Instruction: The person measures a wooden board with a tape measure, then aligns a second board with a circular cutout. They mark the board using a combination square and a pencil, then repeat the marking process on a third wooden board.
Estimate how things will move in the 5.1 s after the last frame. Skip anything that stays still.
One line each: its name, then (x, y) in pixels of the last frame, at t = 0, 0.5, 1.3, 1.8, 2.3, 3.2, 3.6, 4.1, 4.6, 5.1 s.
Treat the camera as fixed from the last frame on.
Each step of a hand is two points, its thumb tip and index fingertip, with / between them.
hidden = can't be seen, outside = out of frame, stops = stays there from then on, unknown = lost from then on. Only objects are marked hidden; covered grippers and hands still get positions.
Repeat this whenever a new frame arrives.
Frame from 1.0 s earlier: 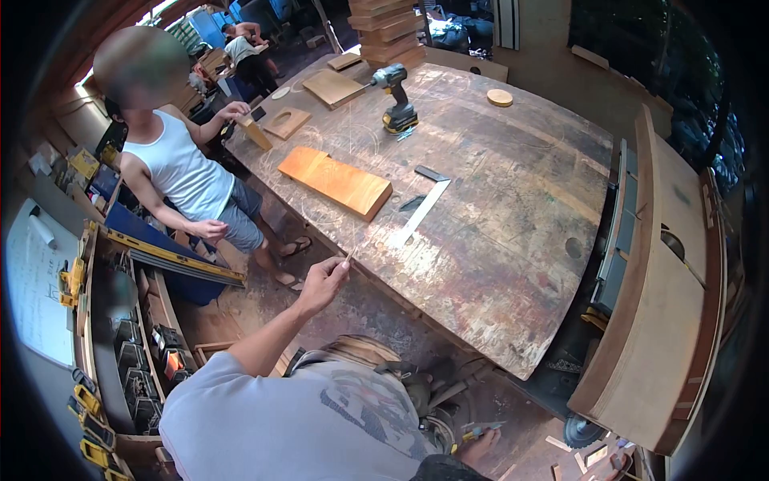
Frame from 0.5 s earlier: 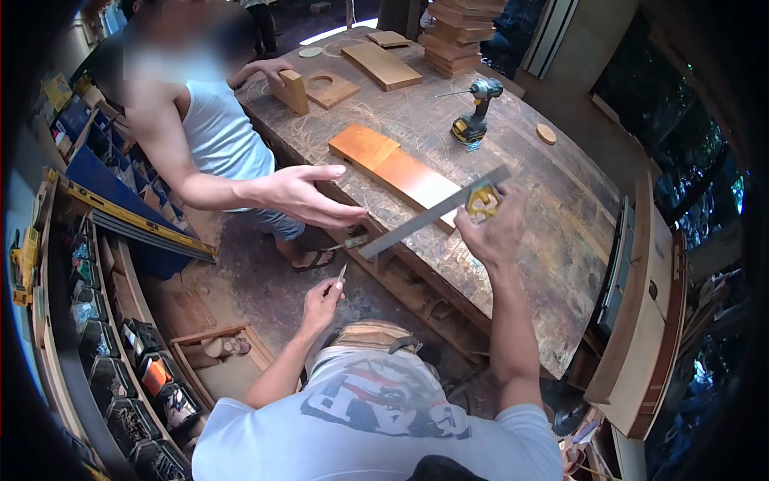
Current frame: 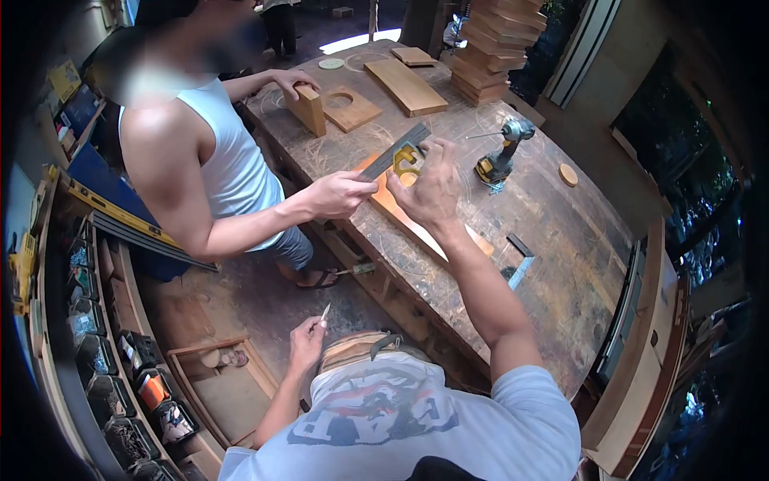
yellow combination square with steel blade: (396, 154) (263, 110) stops
light-colored pencil: (324, 315) (354, 252) (417, 267) (416, 270) (410, 266) hidden hidden hidden hidden (415, 270)
left hand: (323, 321)/(325, 320) (354, 259)/(357, 263) (378, 216)/(373, 206) (377, 227)/(371, 211) (357, 188)/(391, 179) (374, 199)/(421, 186) (383, 184)/(435, 176) (381, 181)/(396, 195) (363, 170)/(391, 183) (368, 268)/(368, 253)
right hand: (394, 172)/(424, 142) (399, 254)/(406, 235) (424, 276)/(426, 275) stops

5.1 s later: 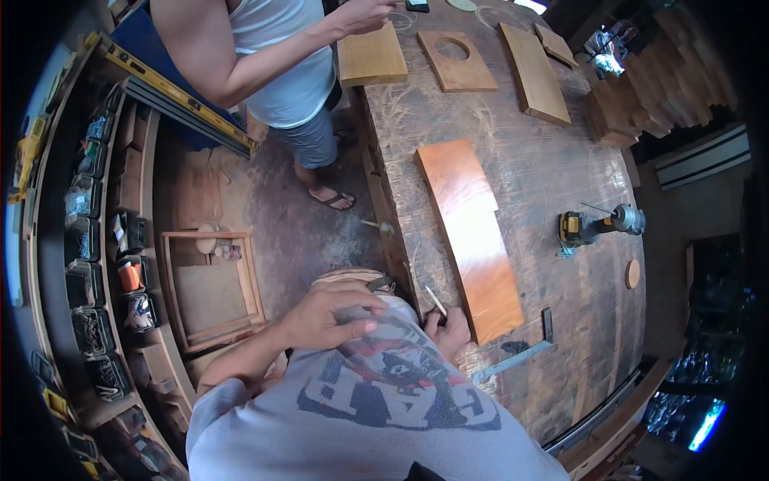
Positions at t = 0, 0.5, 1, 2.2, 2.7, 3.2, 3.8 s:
left hand: (373, 329)/(385, 305) (315, 344)/(330, 317) (295, 345)/(304, 321) (309, 364)/(318, 315) (310, 367)/(317, 315) stops

